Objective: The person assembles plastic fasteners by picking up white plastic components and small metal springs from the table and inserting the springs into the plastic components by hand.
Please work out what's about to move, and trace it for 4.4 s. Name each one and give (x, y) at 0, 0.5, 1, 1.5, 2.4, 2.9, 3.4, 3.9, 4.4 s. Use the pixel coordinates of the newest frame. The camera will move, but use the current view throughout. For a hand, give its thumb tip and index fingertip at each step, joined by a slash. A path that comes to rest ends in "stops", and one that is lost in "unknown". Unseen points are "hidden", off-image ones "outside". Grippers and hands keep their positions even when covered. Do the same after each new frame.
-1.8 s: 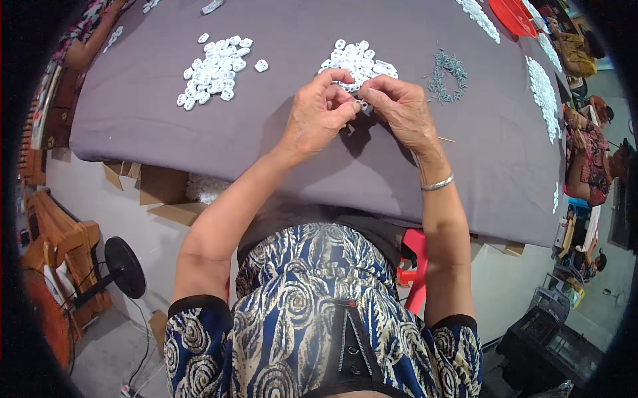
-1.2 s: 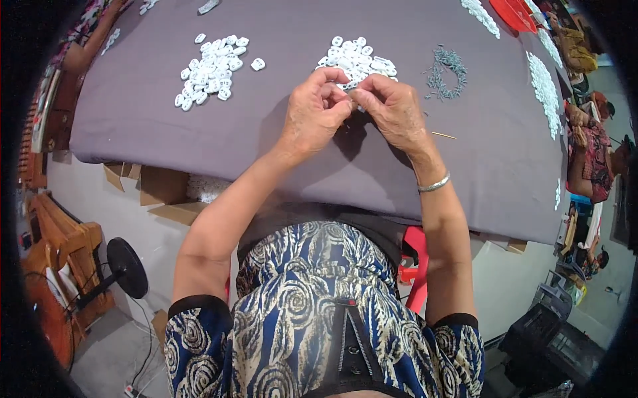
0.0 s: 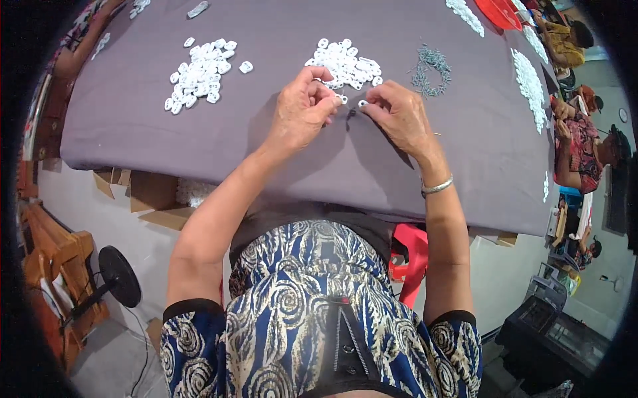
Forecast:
white oval plastic fastener housing: (363, 102) (361, 92) (354, 95) (348, 103) (352, 103) (355, 102) (357, 106) (353, 108) (349, 111)
left hand: (339, 98)/(332, 81) (341, 104)/(340, 85) (344, 109)/(343, 89) (343, 108)/(342, 87) (346, 108)/(344, 87) (345, 103)/(350, 91) (354, 107)/(356, 91) (361, 104)/(358, 94) (344, 100)/(355, 92)
right hand: (370, 106)/(373, 101) (364, 91)/(365, 89) (359, 93)/(358, 91) (354, 101)/(355, 100) (348, 115)/(356, 90) (348, 111)/(354, 92) (354, 112)/(363, 98) (356, 115)/(362, 110) (343, 118)/(354, 112)

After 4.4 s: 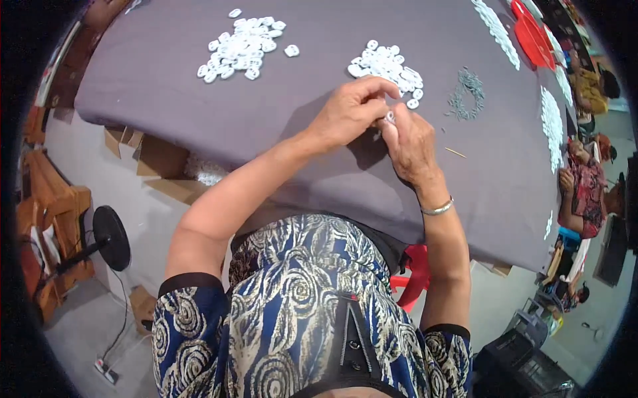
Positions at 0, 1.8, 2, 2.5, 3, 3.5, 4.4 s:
white oval plastic fastener housing: (390, 117) hidden (273, 44) hidden hidden hidden hidden
left hand: (385, 105)/(396, 100) (339, 59)/(336, 55) (298, 32)/(289, 21) (396, 112)/(397, 98) (441, 107)/(441, 90) (425, 111)/(439, 89) (431, 109)/(441, 90)
right hand: (379, 123)/(391, 120) (431, 104)/(433, 108) (459, 110)/(459, 114) (441, 105)/(443, 109) (448, 96)/(444, 102) (439, 105)/(441, 110) (441, 102)/(437, 111)

